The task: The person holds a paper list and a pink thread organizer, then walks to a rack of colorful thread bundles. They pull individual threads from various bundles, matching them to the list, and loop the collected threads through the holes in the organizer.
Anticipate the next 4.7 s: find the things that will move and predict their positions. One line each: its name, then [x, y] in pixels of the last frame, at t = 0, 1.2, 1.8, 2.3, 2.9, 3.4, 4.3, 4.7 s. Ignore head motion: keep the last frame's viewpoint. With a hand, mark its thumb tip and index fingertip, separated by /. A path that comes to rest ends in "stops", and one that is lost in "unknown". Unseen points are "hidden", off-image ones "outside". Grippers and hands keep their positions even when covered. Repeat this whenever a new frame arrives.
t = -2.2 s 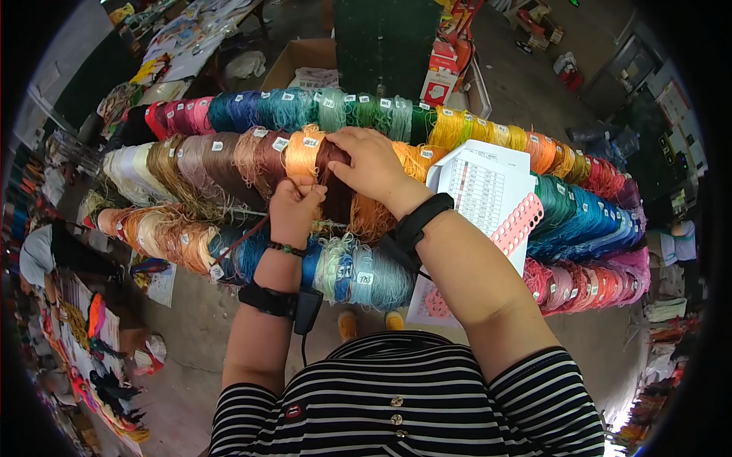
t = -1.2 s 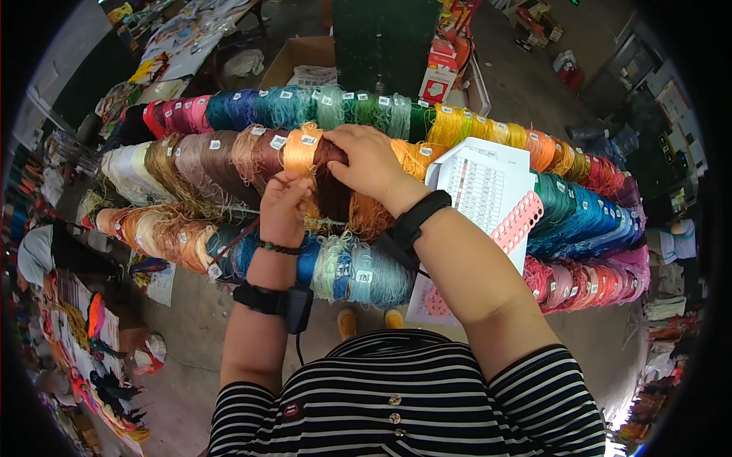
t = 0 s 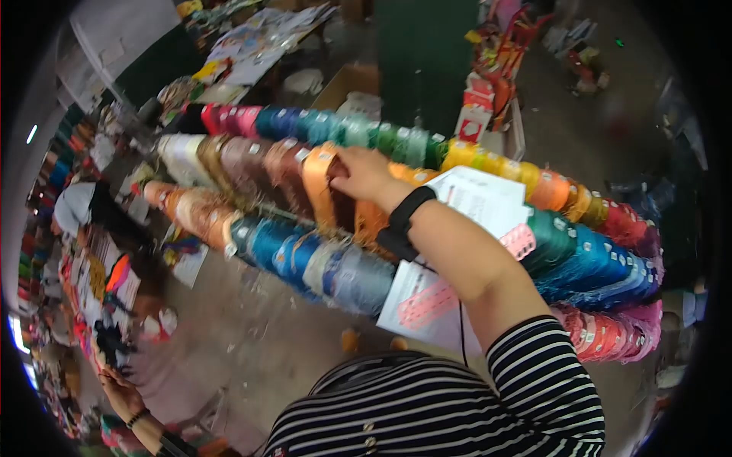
pink perforated thread organizer: [506, 248] [506, 248] [506, 248] [506, 248] [506, 248] [469, 262] [475, 266] [478, 266]
dark red-brown thread strands: hidden [287, 441] [328, 355] outside [408, 421] [404, 324] [411, 320] [411, 319]
left hand: [98, 374]/[99, 367] [266, 405]/[276, 407] [321, 368]/[329, 369] [317, 378]/[323, 359] [397, 398]/[405, 393] [397, 327]/[392, 315] [405, 327]/[398, 306] [411, 328]/[402, 297]
right hand: [338, 175]/[337, 152] [279, 410]/[283, 409] outside outside [429, 423]/[423, 423] [412, 325]/[415, 329] [415, 319]/[422, 328] [416, 325]/[422, 336]

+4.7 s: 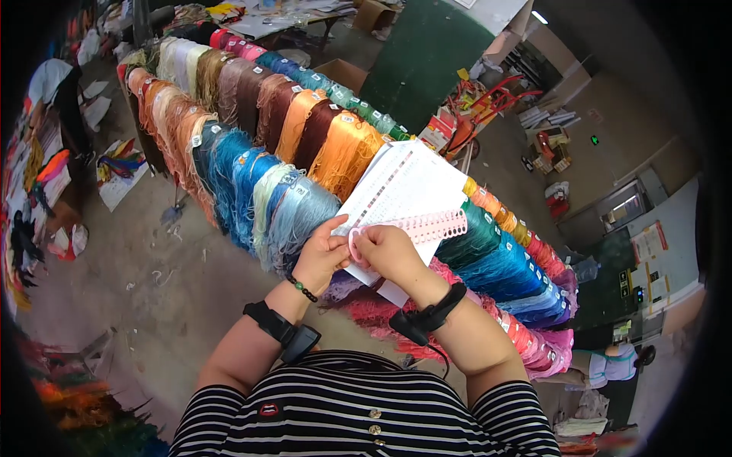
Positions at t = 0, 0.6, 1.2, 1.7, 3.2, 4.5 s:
pink perforated thread organizer: [412, 231] [404, 237] [401, 239] [408, 242] [436, 277] [399, 328]
dark red-brown thread strands: [353, 238] [347, 243] [336, 247] [336, 246] [231, 249] [290, 283]
left hand: [351, 248]/[348, 220] [331, 242]/[322, 222] [314, 238]/[307, 225] [335, 245]/[336, 225] [144, 235]/[160, 246] [336, 284]/[337, 300]
right hand: [360, 239]/[361, 256] [355, 241]/[363, 240] [352, 250]/[362, 241] [366, 236]/[364, 237] [410, 293]/[418, 256] [401, 325]/[397, 312]

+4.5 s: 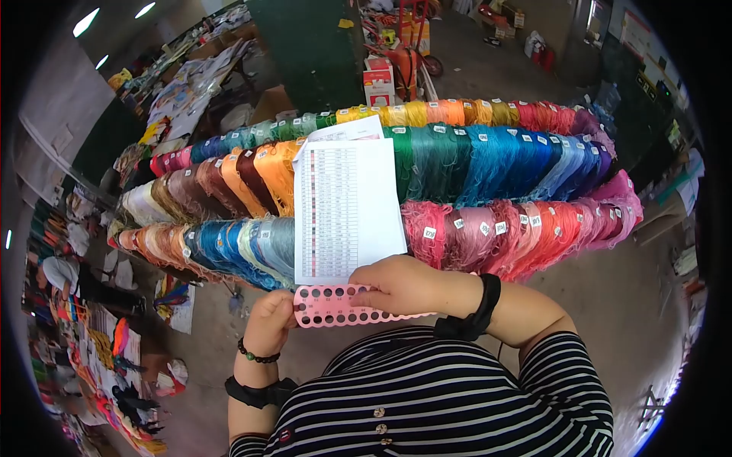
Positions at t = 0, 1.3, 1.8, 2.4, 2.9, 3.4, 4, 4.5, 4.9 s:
pink perforated thread organizer: [368, 304] [437, 187] [423, 178] stops
dark red-brown thread strands: [296, 307] [352, 147] stops
left hand: [281, 301]/[299, 310] [245, 127]/[246, 132] [209, 215]/[212, 214] [197, 185]/[198, 186] [200, 188]/[201, 186] [201, 187]/[202, 188] [188, 186]/[184, 184] [195, 186]/[197, 186] [198, 186]/[201, 185]
right hand: [357, 304]/[358, 291] [446, 161]/[437, 158] [454, 166]/[466, 151] [208, 191]/[211, 187] [196, 182]/[190, 177] [201, 178]/[198, 168] stops

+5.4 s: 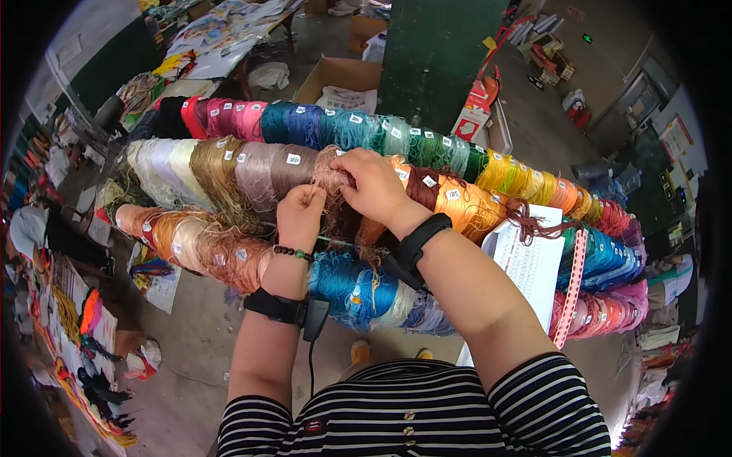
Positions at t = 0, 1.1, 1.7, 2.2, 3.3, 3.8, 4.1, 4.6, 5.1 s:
pinkish tan thread strands: [319, 190] [254, 216] [260, 242] [292, 218] [292, 217] [292, 219] [292, 216] [264, 198] [115, 253]
left hand: [321, 192]/[319, 192] [212, 259]/[212, 261] [118, 379]/[122, 381] [289, 218]/[288, 216] [289, 228]/[295, 220] [285, 242]/[297, 218] [290, 225]/[298, 213] [240, 211]/[251, 212] [65, 289]/[68, 284]

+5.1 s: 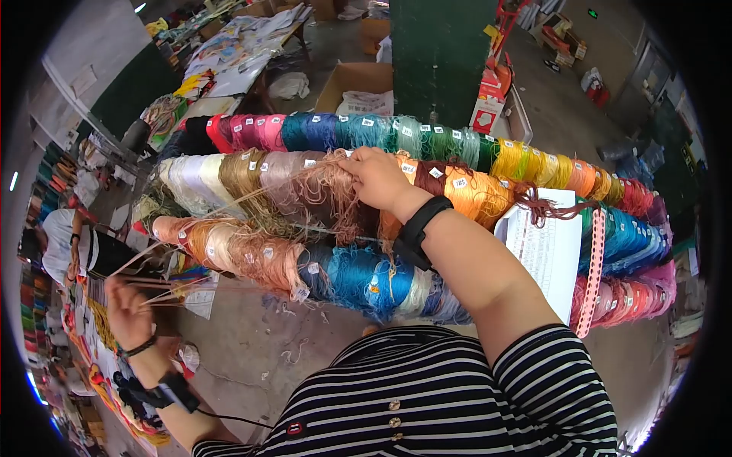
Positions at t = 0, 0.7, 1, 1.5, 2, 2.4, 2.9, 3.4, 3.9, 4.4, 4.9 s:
pinkish tan thread strands: [154, 256] [179, 300] [258, 243] [274, 231] [273, 237] [273, 236] [274, 235] [275, 230] stops
left hand: [107, 288]/[110, 283] [151, 302]/[155, 298] [312, 205]/[316, 201] [333, 200]/[331, 201] [326, 203]/[331, 205] [328, 205]/[329, 203] [328, 207]/[328, 203] [330, 197]/[330, 196] [329, 194]/[331, 194] [327, 193]/[329, 196] [315, 201]/[320, 205]

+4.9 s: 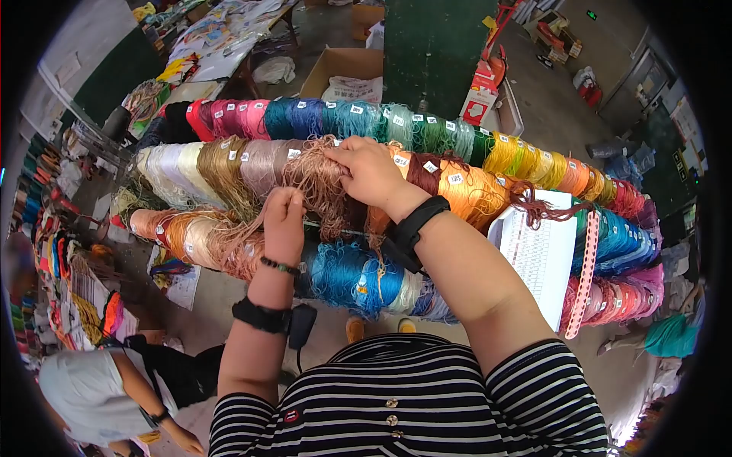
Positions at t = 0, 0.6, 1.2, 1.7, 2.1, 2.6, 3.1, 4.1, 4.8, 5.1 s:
pinkish tan thread strands: [250, 227] [262, 265] [184, 320] [273, 217] [261, 253] [242, 330] [251, 266] [359, 269] [428, 322] [439, 325]
left hand: [299, 195]/[305, 199] [243, 293]/[251, 298] unknown
right hand: [345, 175]/[329, 153] [313, 175]/[305, 146] [318, 178]/[303, 146] [278, 197]/[284, 201] [356, 96]/[354, 97] [280, 299]/[280, 288] [260, 278]/[262, 271] [390, 251]/[377, 246] [440, 337]/[433, 350] [456, 342]/[447, 349]

